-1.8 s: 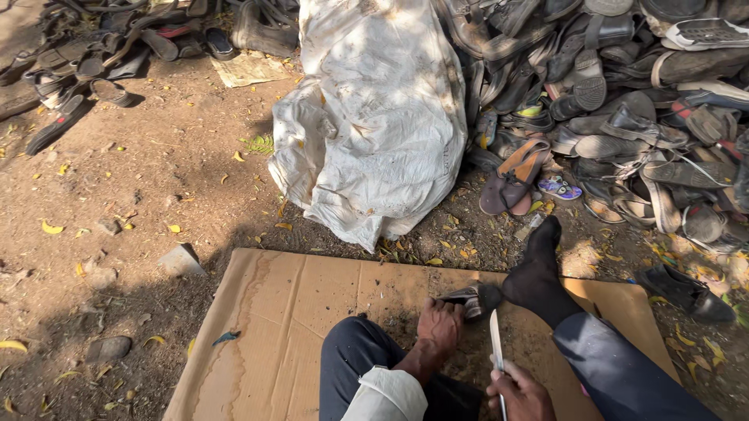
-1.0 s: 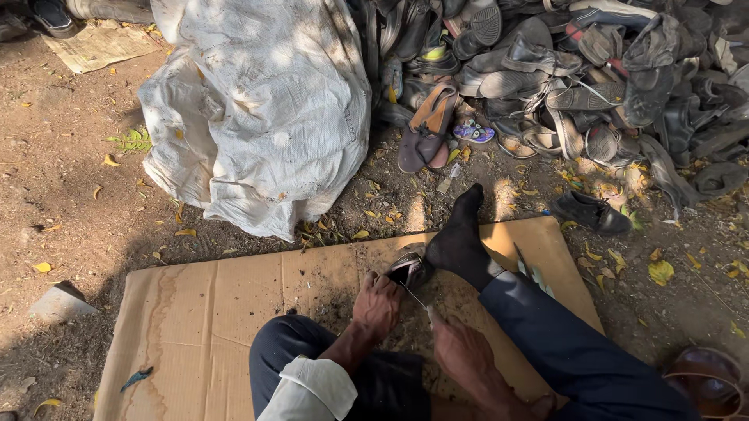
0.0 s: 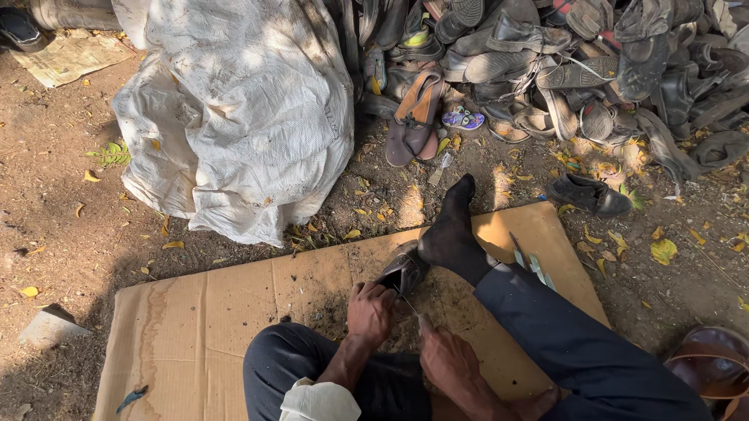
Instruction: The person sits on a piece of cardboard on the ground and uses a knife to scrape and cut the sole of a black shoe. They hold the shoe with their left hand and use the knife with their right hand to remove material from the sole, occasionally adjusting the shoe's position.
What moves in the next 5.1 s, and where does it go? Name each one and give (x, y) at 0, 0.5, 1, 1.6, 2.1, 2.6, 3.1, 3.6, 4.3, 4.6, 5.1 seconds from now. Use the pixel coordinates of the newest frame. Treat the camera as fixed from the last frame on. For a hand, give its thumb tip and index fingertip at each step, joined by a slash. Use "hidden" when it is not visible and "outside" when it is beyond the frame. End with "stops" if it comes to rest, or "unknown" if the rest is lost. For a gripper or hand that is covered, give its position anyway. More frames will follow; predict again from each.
black shoe: (401, 272) (405, 269) (406, 269) (410, 279) (423, 283) (431, 297) (436, 295) (434, 294) (416, 300) (399, 296) (402, 293)
knife with yellow handle: (419, 316) (418, 317) (416, 322) (416, 329) (430, 335) (440, 367) (441, 359) (431, 357) (451, 350) (446, 319) (453, 311)
left hand: (394, 300)/(392, 298) (394, 293)/(391, 291) (397, 297)/(395, 294) (411, 312)/(412, 305) (430, 313)/(433, 311) (442, 316)/(445, 312) (441, 313)/(446, 310) (433, 309)/(437, 309) (445, 334)/(448, 327) (445, 309)/(438, 305) (452, 309)/(446, 302)
right hand: (423, 336)/(425, 311) (419, 333)/(422, 316) (420, 332)/(412, 324) (413, 339)/(404, 339) (426, 353)/(422, 350) (436, 373)/(441, 354) (433, 367)/(437, 357) (423, 368)/(420, 364) (448, 356)/(440, 353) (455, 331)/(452, 327) (455, 320)/(454, 313)

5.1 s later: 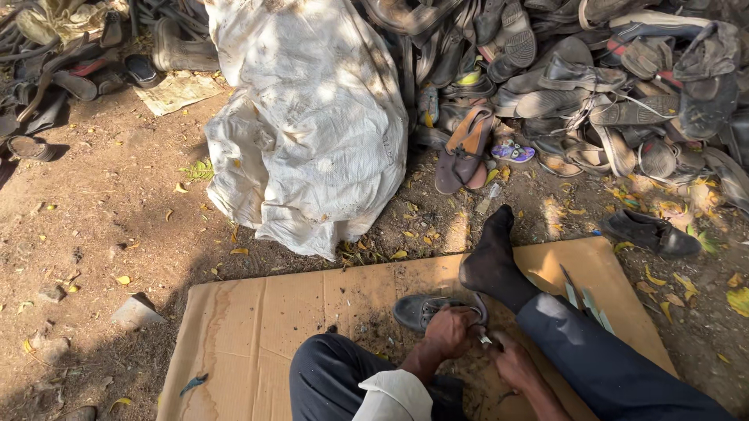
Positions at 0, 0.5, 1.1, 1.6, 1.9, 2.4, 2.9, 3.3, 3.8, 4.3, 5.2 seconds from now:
black shoe: (433, 311) (424, 309) (416, 304) (420, 303) (420, 317) (442, 310) (432, 308) (431, 307) (430, 309) (433, 303) (437, 305)
knife with yellow handle: (485, 338) (475, 311) (464, 323) (454, 339) (460, 345) (460, 332) (456, 327) (452, 326) (443, 373) (479, 354) (464, 343)
left hand: (482, 332)/(477, 325) (466, 299)/(460, 304) (454, 293)/(446, 303) (448, 292)/(450, 301) (447, 289)/(447, 293) (451, 326)/(448, 313) (444, 323)/(439, 320) (443, 321)/(438, 318) (438, 314)/(432, 311) (440, 305)/(435, 298) (452, 318)/(450, 327)
right hand: (486, 347)/(485, 341) (480, 318)/(474, 312) (469, 340)/(468, 336) (457, 348)/(453, 346) (458, 343)/(458, 342) (467, 342)/(461, 334) (463, 337)/(461, 330) (458, 346)/(456, 346) (451, 379)/(449, 372) (483, 385)/(479, 364) (475, 371)/(471, 373)

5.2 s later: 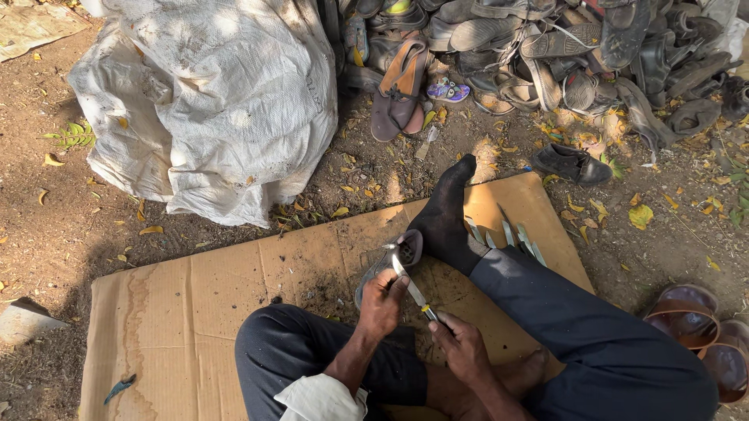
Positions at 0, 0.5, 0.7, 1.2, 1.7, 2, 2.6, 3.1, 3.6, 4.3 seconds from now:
black shoe: (390, 265) (394, 257) (393, 258) (394, 257) (395, 255) (396, 253) (407, 260) (405, 261) (390, 262) (374, 265)
knife with yellow handle: (419, 298) (466, 313) (456, 297) (483, 302) (449, 296) (421, 291) (422, 330) (413, 334) (394, 326) (416, 305)
left hand: (406, 277)/(405, 285) (402, 265)/(384, 254) (415, 282)/(399, 258) (408, 273)/(402, 266) (413, 260)/(410, 254) (409, 259)/(406, 256) (407, 258)/(409, 256) (392, 247)/(402, 249) (368, 248)/(373, 247) (385, 254)/(372, 236)
right hand: (431, 323)/(427, 325) (478, 324)/(486, 329) (473, 308)/(481, 313) (492, 317)/(495, 309) (458, 311)/(455, 302) (421, 296)/(418, 282) (417, 333)/(419, 315) (409, 344)/(415, 329) (397, 344)/(398, 330) (421, 332)/(427, 310)

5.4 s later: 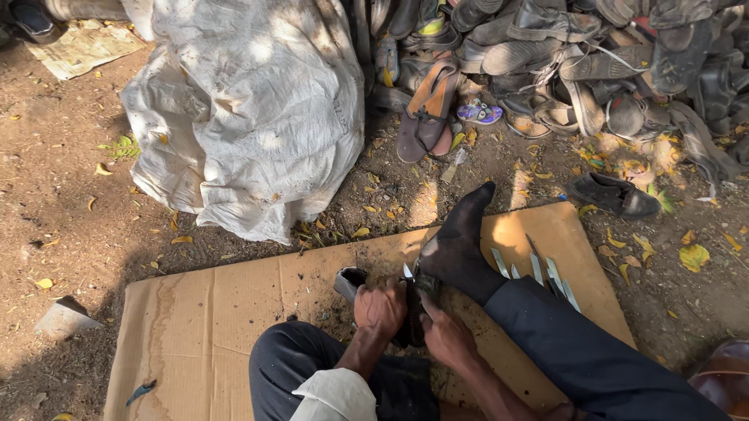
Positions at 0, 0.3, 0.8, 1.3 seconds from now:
black shoe: (380, 302) (372, 303) (362, 324) (206, 371)
knife with yellow handle: (415, 289) (405, 294) (400, 318) (451, 340)
left hand: (399, 282)/(390, 283) (393, 289)/(385, 290) (382, 318)/(373, 337) (185, 361)/(196, 355)
right hand: (422, 317)/(421, 291) (419, 326)/(412, 304) (414, 349)/(399, 330) (455, 362)/(455, 332)

